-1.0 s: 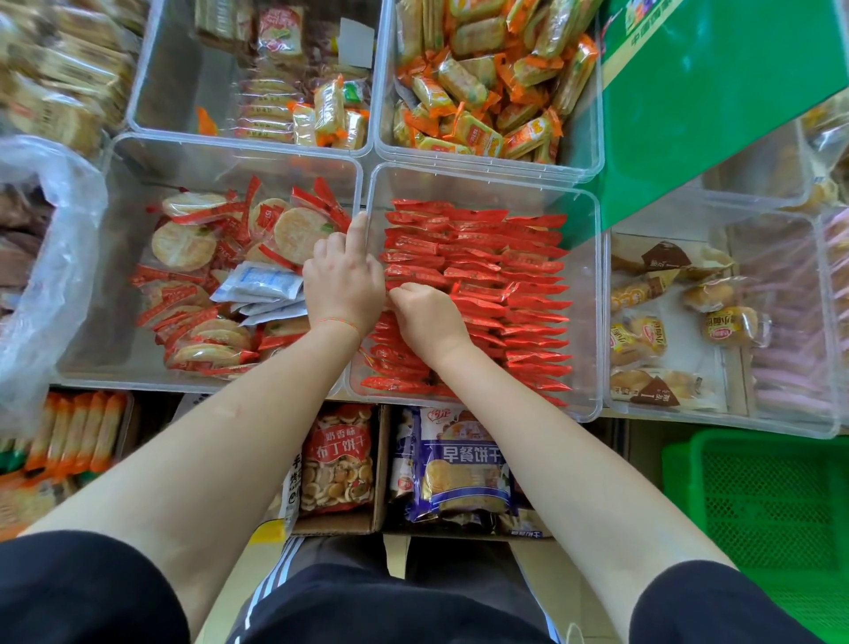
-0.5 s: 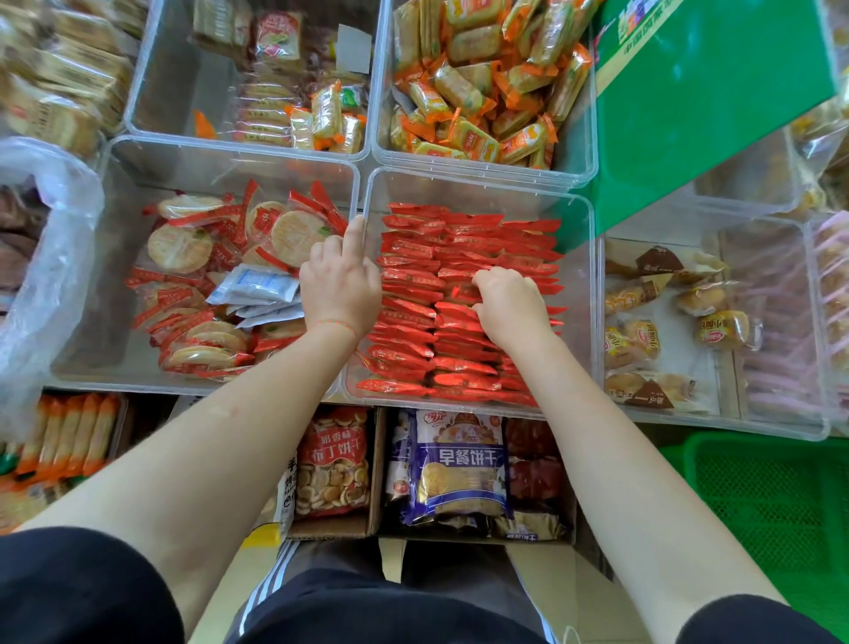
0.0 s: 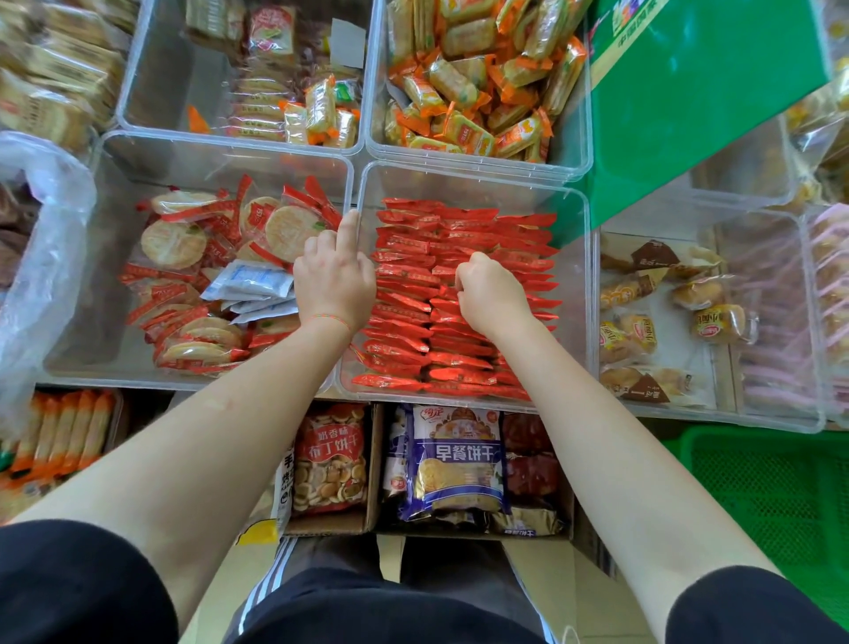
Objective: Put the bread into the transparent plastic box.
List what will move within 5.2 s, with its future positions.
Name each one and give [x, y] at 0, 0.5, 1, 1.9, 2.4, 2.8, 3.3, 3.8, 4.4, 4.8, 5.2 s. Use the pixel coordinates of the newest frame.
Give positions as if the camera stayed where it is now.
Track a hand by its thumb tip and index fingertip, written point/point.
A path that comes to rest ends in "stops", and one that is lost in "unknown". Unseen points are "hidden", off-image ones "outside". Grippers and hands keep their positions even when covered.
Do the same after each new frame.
red-wrapped bread packet: [512, 393] [512, 393] [512, 393] [512, 393] [512, 393] [512, 393] [512, 393] [512, 393] [528, 399] stops
right hand: [470, 284]/[463, 285] [473, 291]/[464, 292] [460, 258]/[452, 253] [396, 242]/[412, 205] [458, 258]/[480, 220] [491, 254]/[521, 222] [438, 381]/[452, 368] [391, 371]/[389, 373] [515, 379]/[528, 380] [519, 397]/[520, 400] [517, 395]/[505, 402]

